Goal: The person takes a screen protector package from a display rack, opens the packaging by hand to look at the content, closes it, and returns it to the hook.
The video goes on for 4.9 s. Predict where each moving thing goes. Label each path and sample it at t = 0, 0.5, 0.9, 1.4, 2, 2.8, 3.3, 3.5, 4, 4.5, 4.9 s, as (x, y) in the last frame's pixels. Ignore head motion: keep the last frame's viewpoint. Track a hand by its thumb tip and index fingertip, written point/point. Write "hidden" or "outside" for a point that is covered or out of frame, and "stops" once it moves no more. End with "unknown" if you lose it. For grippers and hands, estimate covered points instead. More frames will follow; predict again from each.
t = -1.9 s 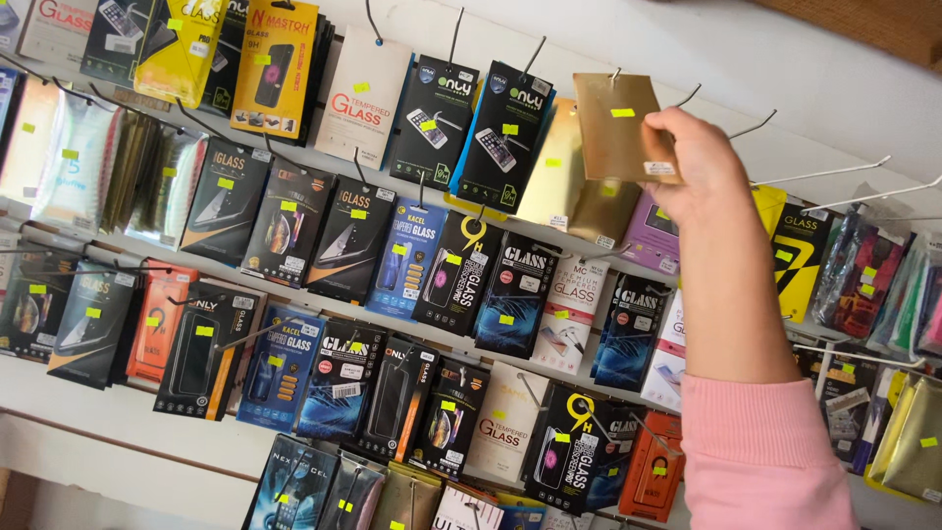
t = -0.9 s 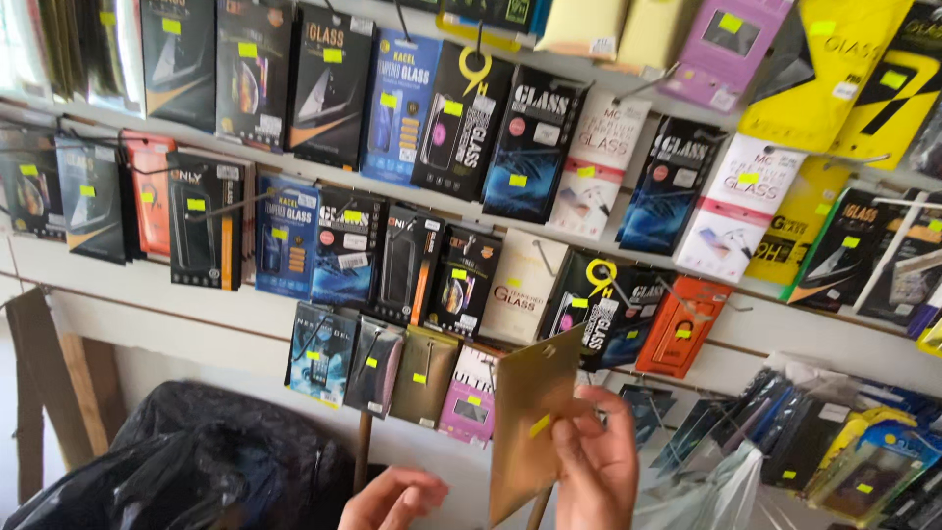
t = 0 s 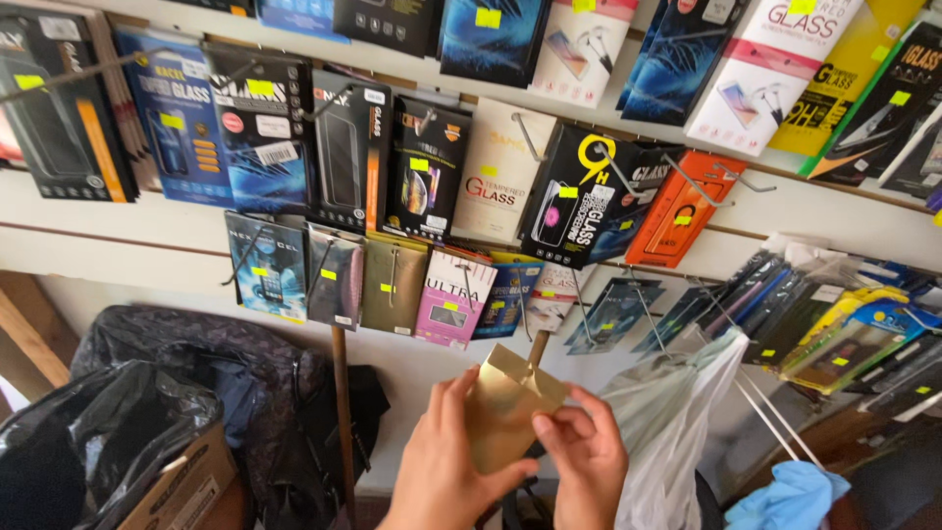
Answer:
gold screen protector package: (509, 409) (475, 469) (482, 480) (492, 491) (491, 489) (498, 476) (506, 456) (517, 447) (507, 471) (505, 475) (510, 479)
clear glass screen protector: hidden hidden hidden hidden hidden hidden hidden (539, 423) (595, 374) (626, 376) (635, 389)
left hand: (529, 454)/(468, 366) (467, 415)/(522, 451) (492, 479)/(536, 478) outside/(509, 477) outside/(520, 468) outside/(521, 464) (519, 518)/(527, 468) (522, 509)/(541, 469) (517, 501)/(553, 483) (508, 502)/(550, 486) (506, 513)/(553, 494)
right hand: (543, 420)/(569, 390) (531, 434)/(545, 399) (569, 422)/(567, 433) (566, 481)/(565, 477) (514, 486)/(532, 496) (517, 463)/(549, 501) (523, 456)/(536, 452) (555, 417)/(559, 422) (609, 312)/(612, 310) (633, 298)/(639, 305) (643, 314)/(650, 320)

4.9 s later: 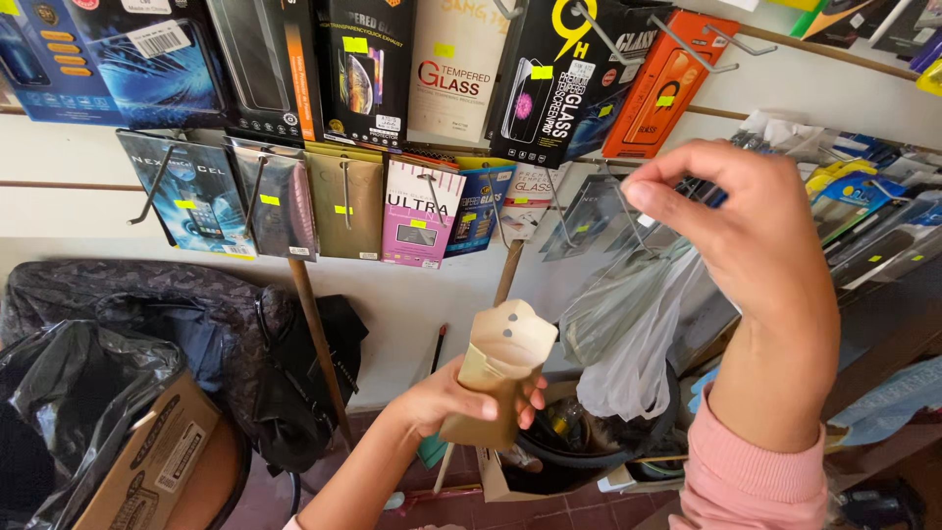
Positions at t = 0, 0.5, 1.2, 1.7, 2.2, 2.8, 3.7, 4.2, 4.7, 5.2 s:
clear glass screen protector: (618, 277) (627, 294) (570, 324) hidden hidden hidden hidden hidden hidden hidden
left hand: (495, 409)/(538, 385) (504, 433)/(533, 396) (511, 433)/(538, 392) (510, 413)/(527, 396) (509, 366)/(548, 376) (509, 362)/(540, 381) (528, 378)/(555, 402) (520, 364)/(548, 388) (528, 376)/(550, 397) (532, 376)/(550, 400)
right hand: (626, 198)/(633, 204) (668, 278)/(677, 276) (575, 318)/(583, 310) (527, 381)/(510, 375) (550, 325)/(534, 317) (528, 345)/(532, 334) (553, 315)/(551, 311) (541, 331)/(536, 331) (550, 301)/(546, 299) (548, 315)/(548, 321)

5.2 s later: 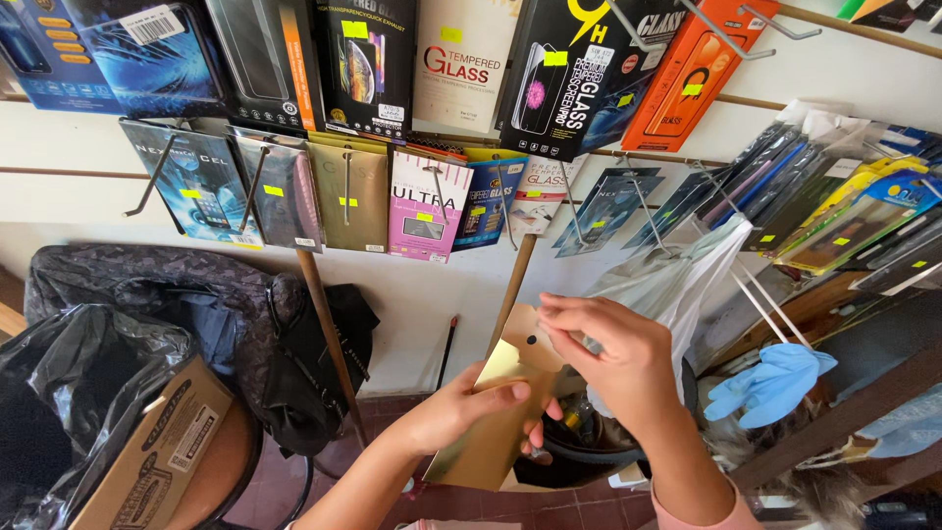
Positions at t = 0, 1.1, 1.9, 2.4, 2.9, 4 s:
left hand: (532, 386)/(551, 412) (529, 393)/(552, 400) (532, 405)/(555, 392) (528, 408)/(547, 401) (531, 411)/(550, 401) (525, 424)/(548, 411)
right hand: (552, 321)/(550, 328) (546, 367)/(543, 349) (527, 375)/(535, 332) (532, 375)/(524, 340) (537, 382)/(528, 342) (544, 379)/(554, 364)

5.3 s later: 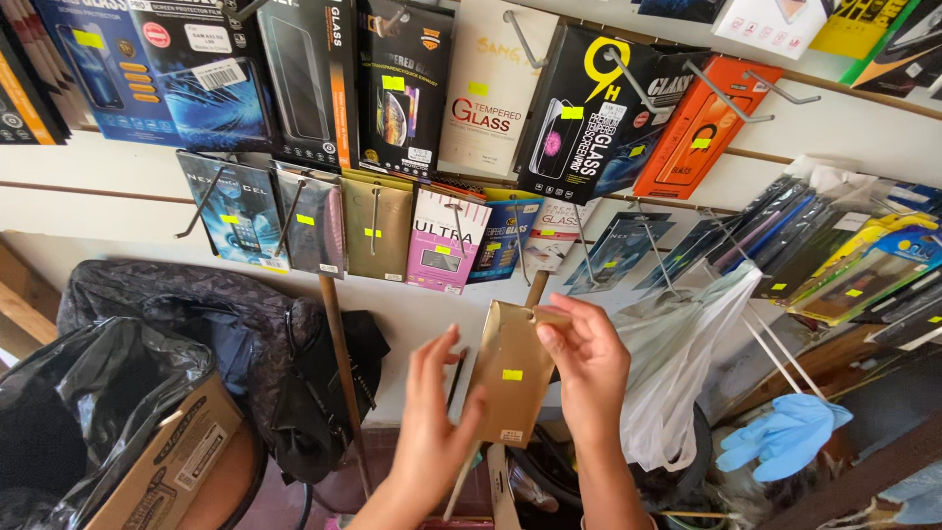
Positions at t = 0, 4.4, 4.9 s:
gold screen protector package: (512, 374) hidden (508, 314)
gold screen protector package: hidden (546, 261) (488, 380)
left hand: (484, 394)/(458, 330) (417, 343)/(439, 341) (438, 425)/(530, 377)
right hand: (542, 327)/(552, 301) (569, 304)/(585, 302) (502, 413)/(519, 406)

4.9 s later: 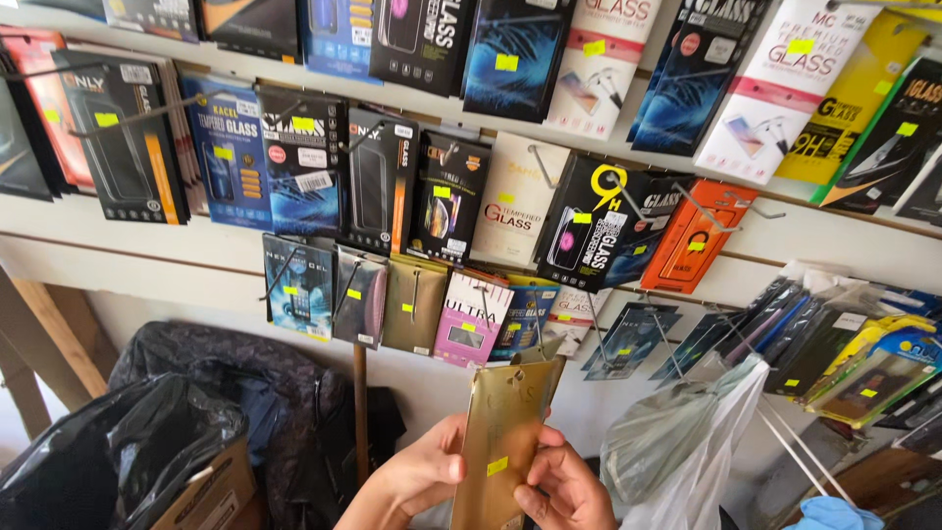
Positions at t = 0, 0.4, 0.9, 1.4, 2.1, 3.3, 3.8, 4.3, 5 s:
gold screen protector package: (503, 446) (512, 434) (480, 518) outside (500, 518) (494, 524) (496, 516) (489, 509) (495, 506)
left hand: (458, 469)/(544, 441) (533, 493)/(481, 403) (488, 501)/(503, 468) outside/(538, 512) outside/(516, 505) outside/(517, 490) outside/(516, 491) outside/(514, 488) outside/(509, 485)
right hand: (516, 489)/(533, 483) (542, 476)/(558, 451) (529, 486)/(533, 474) (554, 483)/(554, 465) (567, 513)/(583, 482) (513, 520)/(515, 523) (511, 507)/(529, 520) (508, 509)/(511, 503) (509, 494)/(539, 515)

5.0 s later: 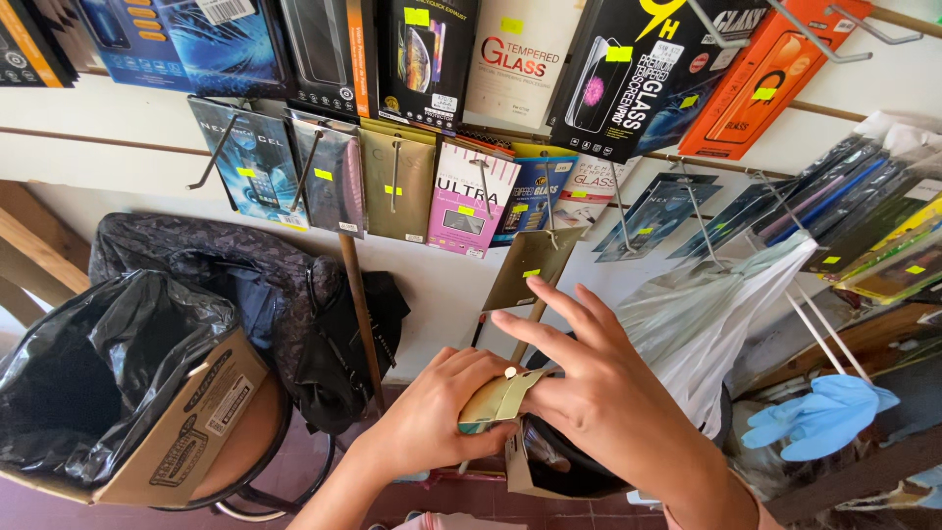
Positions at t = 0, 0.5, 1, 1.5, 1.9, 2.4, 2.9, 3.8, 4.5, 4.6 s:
gold screen protector package: (497, 400) (494, 390) (491, 380) (498, 383) (494, 382) (476, 431) (462, 443) (448, 434) (443, 439) (443, 439)
clear screen protector with red tab: hidden hidden hidden hidden (515, 354) (514, 332) (508, 334) (570, 248) (580, 252) (577, 251)
white inner sleeve: hidden hidden (501, 375) (512, 385) (504, 371) (509, 357) (502, 364) (483, 372) (477, 377) (475, 375)
left hand: (513, 428)/(512, 377) (513, 429)/(504, 393) (514, 414)/(509, 386) (517, 418)/(499, 398) (514, 416)/(513, 391) (457, 377)/(539, 397) (455, 381)/(536, 393) (437, 388)/(516, 399) (430, 396)/(509, 401) (430, 393)/(508, 399)
right hand: (512, 393)/(545, 412) (520, 391)/(531, 396) (535, 369)/(546, 375) (534, 373)/(545, 370) (529, 354)/(546, 352) (530, 324)/(540, 325) (521, 324)/(533, 326) (615, 205)/(617, 205) (639, 203)/(641, 203) (635, 209)/(637, 211)

